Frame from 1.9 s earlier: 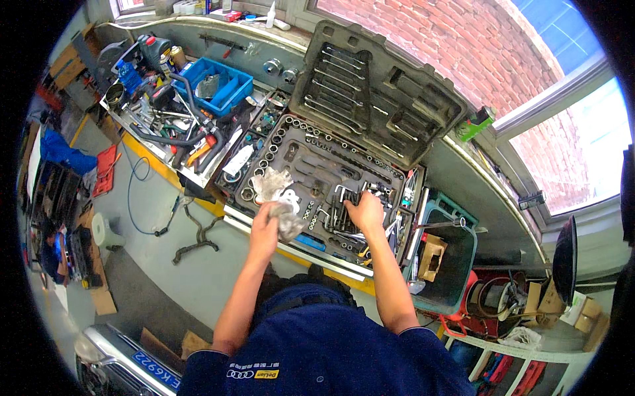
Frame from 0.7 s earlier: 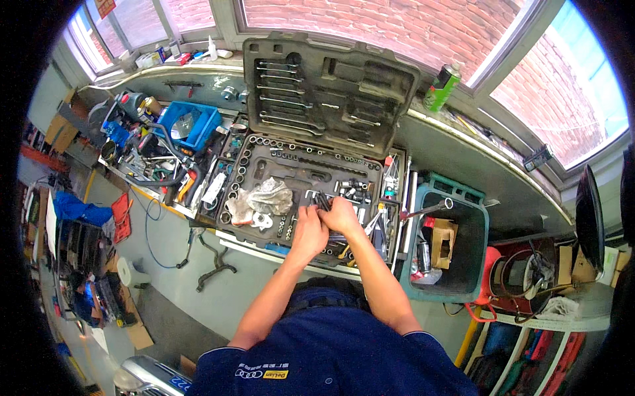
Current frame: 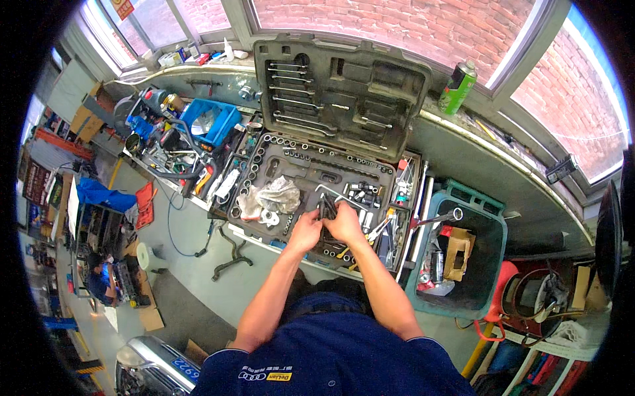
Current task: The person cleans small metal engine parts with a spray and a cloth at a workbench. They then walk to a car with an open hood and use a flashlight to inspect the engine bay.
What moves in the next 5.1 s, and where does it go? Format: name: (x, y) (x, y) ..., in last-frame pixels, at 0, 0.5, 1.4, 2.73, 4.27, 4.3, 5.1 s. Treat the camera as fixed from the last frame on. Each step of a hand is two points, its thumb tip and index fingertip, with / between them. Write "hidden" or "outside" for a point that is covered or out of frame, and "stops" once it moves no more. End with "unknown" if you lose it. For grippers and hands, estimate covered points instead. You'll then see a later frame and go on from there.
bunch of long dark metal bolts: (327, 208) (332, 209) (354, 208) (222, 324) (183, 389) (182, 390) (153, 387)
left hand: (321, 223)/(327, 218) (323, 221)/(319, 206) (356, 222)/(358, 200) (211, 332)/(210, 315) (187, 393)/(176, 383) outside/(177, 387) (146, 384)/(135, 394)
right hand: (322, 221)/(337, 208) (325, 218)/(342, 207) (359, 203)/(346, 200) (215, 342)/(214, 328) outside outside (140, 378)/(143, 381)

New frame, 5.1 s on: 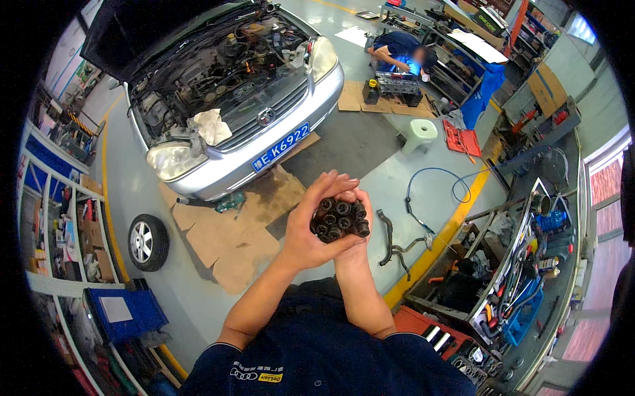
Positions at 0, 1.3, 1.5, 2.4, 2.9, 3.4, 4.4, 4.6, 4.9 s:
bunch of long dark metal bolts: (339, 219) (443, 190) (472, 181) (539, 229) (542, 279) (539, 304) (496, 341) (505, 338) (505, 339)
left hand: (362, 239)/(337, 172) (438, 215)/(412, 154) (457, 209)/(442, 153) (508, 226)/(511, 243) (520, 260)/(521, 272) (523, 283)/(521, 295) (515, 278)/(509, 290) (519, 274)/(511, 287) (515, 269)/(508, 281)
right hand: (358, 185)/(353, 195) (427, 175)/(422, 184) (452, 175)/(446, 181) (504, 233)/(506, 242) (521, 262)/(522, 272) (520, 288)/(520, 294) (481, 340)/(477, 346) (489, 339)/(483, 345) (480, 349)/(478, 351)

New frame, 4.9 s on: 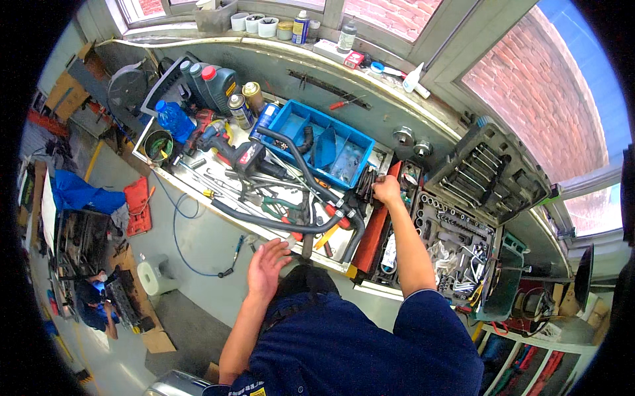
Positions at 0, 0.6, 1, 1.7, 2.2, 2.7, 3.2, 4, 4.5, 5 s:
grey-white cloth rag: (443, 257) (443, 257) (443, 257) (442, 256) (358, 256) (250, 262) (205, 288) (210, 377) (263, 377) hidden
left hand: (260, 245)/(279, 241) (263, 252)/(276, 246) (221, 261)/(249, 244) (260, 252)/(297, 247) (250, 264)/(302, 248) (222, 265)/(242, 239) (181, 317)/(164, 288) (207, 383)/(205, 381) outside/(251, 383) (285, 382)/(273, 367)
right hand: (374, 185)/(378, 182) (376, 191)/(378, 189) (350, 210)/(353, 207) (445, 259)/(465, 260) (373, 268)/(378, 256) (235, 277)/(236, 272) (189, 284)/(183, 266) (209, 384)/(216, 385) (272, 385)/(254, 377) (337, 231)/(344, 220)

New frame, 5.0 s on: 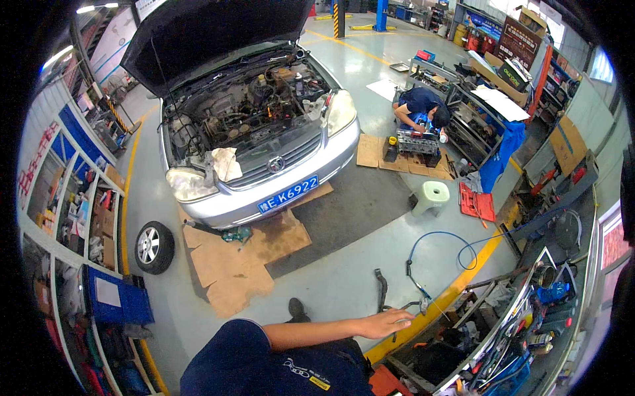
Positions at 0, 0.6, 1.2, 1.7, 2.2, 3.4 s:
left hand: (408, 325)/(413, 316) (273, 289)/(272, 289) (237, 295)/(243, 296) (254, 261)/(259, 265) (230, 240)/(237, 244) (244, 186)/(245, 190)
right hand: (475, 395)/outside (371, 340)/(377, 337) (363, 258)/(361, 260) (335, 194)/(327, 198) (327, 196)/(324, 198) (287, 165)/(294, 176)

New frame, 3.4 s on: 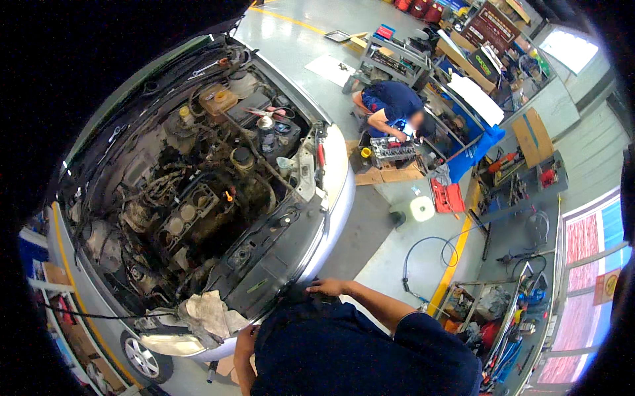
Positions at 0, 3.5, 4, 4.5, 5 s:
right hand: (306, 290)/(310, 288) (313, 263)/(317, 261) (322, 263)/(325, 261) (314, 257)/(317, 258) (318, 267)/(324, 268)

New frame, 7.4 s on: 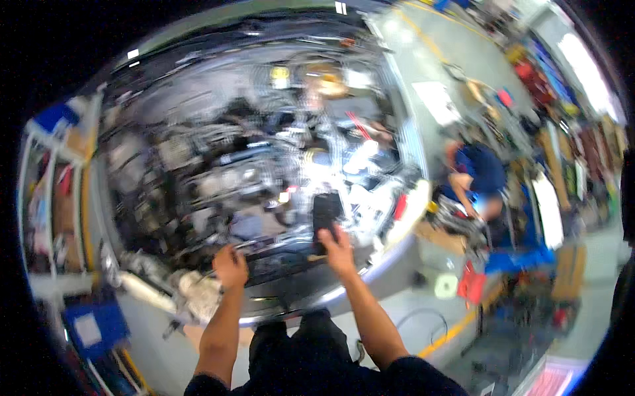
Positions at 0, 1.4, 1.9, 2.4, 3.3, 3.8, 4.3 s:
black handheld flashlight: (326, 218) (263, 157) stops
red-handled pliers: (400, 206) (400, 206) (400, 206) (406, 200) (272, 203) (233, 122) (235, 117)
left hand: (239, 253)/(232, 246) (242, 258)/(234, 251) (241, 258)/(234, 250) (237, 256)/(230, 251) (221, 171)/(210, 163) stops
right hand: (319, 231)/(321, 221) (259, 174)/(262, 167) (294, 189)/(299, 175) (398, 201)/(414, 201) (259, 210)/(259, 214) (227, 118)/(224, 122) (226, 113)/(221, 121)

